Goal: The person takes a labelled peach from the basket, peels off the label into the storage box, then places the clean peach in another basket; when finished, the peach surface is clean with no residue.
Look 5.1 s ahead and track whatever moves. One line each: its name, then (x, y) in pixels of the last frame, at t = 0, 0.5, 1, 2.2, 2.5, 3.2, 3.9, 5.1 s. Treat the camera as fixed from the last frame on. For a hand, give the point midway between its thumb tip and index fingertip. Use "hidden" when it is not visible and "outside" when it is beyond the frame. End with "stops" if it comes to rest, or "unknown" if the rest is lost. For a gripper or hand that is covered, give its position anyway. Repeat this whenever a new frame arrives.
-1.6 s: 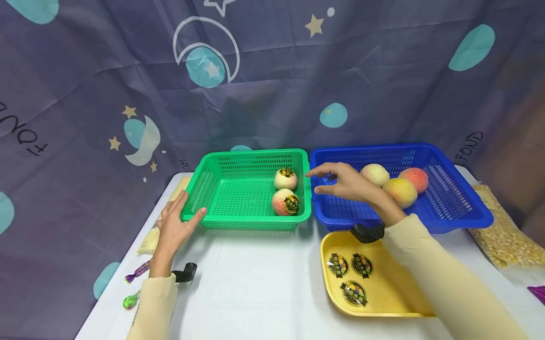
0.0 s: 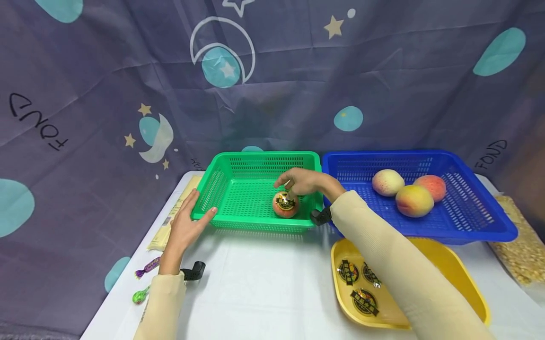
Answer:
pink-red peach: (286, 205) (285, 205) (281, 205) (277, 191) (282, 195) (289, 232) (299, 262) (303, 258)
round black and gold label: (285, 200) (283, 202) (273, 200) (277, 186) (284, 190) (293, 227) (299, 259) (303, 254)
right hand: (289, 193) (292, 199) (285, 200) (282, 190) (288, 194) (297, 232) (306, 262) (310, 255)

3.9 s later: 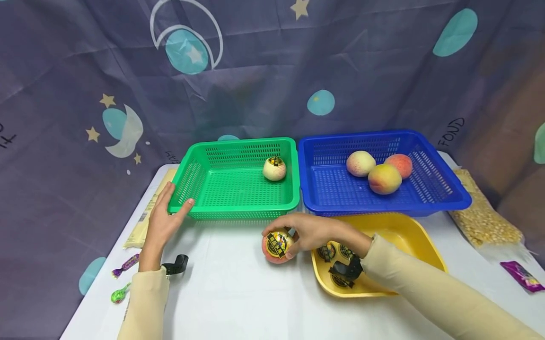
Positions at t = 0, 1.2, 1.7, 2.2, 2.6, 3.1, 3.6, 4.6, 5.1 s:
round black and gold label: (278, 244) (281, 238) (277, 241) (276, 241) (284, 246) (285, 247) (284, 249) (347, 247) (370, 262)
right hand: (283, 246) (287, 239) (289, 240) (289, 238) (284, 240) (287, 241) (288, 244) (355, 243) (373, 257)

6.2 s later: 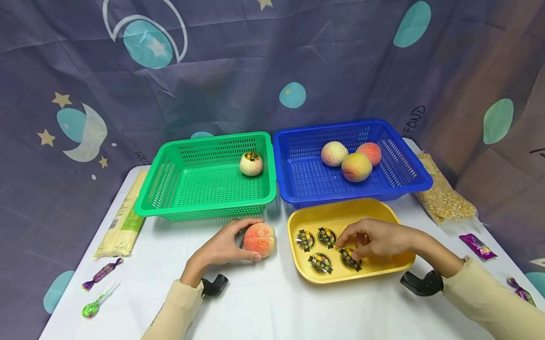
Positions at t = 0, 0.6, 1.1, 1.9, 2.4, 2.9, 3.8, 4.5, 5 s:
pink-red peach: (260, 241) (259, 242) (258, 243) (268, 237) (282, 217) (306, 190) (331, 150) (330, 167) (326, 171)
right hand: (353, 254) (359, 230) (391, 180) (408, 168) stops

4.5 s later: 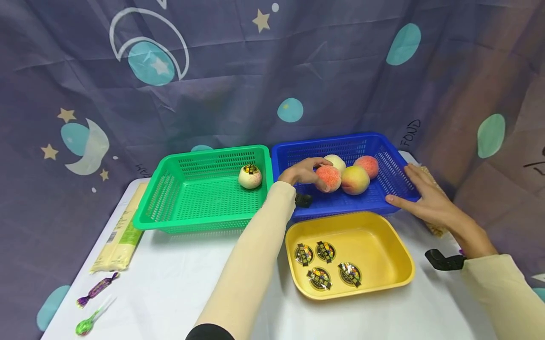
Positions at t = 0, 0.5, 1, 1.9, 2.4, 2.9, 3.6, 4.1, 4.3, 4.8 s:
left hand: (338, 177) (334, 179) (334, 177) (326, 161) (276, 157) (224, 176) (167, 201) (161, 205) stops

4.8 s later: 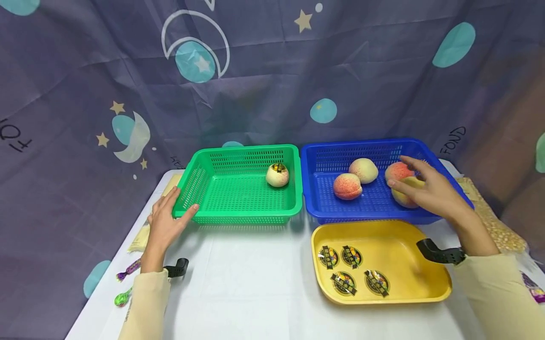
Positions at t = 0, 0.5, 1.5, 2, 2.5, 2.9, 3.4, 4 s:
pale peach with a label: (278, 175) (278, 175) (278, 175) (275, 176) (269, 179) (270, 180) (247, 205) (263, 204)
right hand: (403, 169) (330, 171) (266, 165) (273, 160) (270, 168) (271, 172) (263, 187) (258, 195)

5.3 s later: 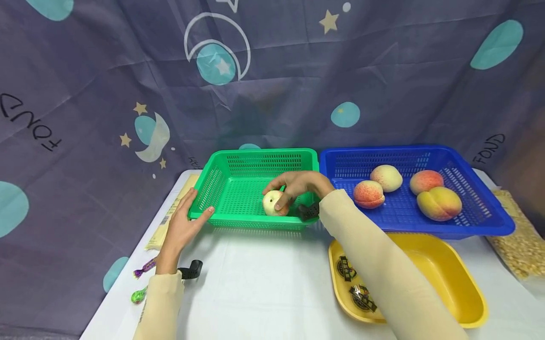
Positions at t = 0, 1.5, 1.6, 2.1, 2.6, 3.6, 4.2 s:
pale peach with a label: (275, 203) (279, 270) (280, 273) (286, 271) (297, 274) stops
right hand: (276, 203) (283, 270) (282, 274) (297, 268) (311, 267) (313, 260) (309, 258)

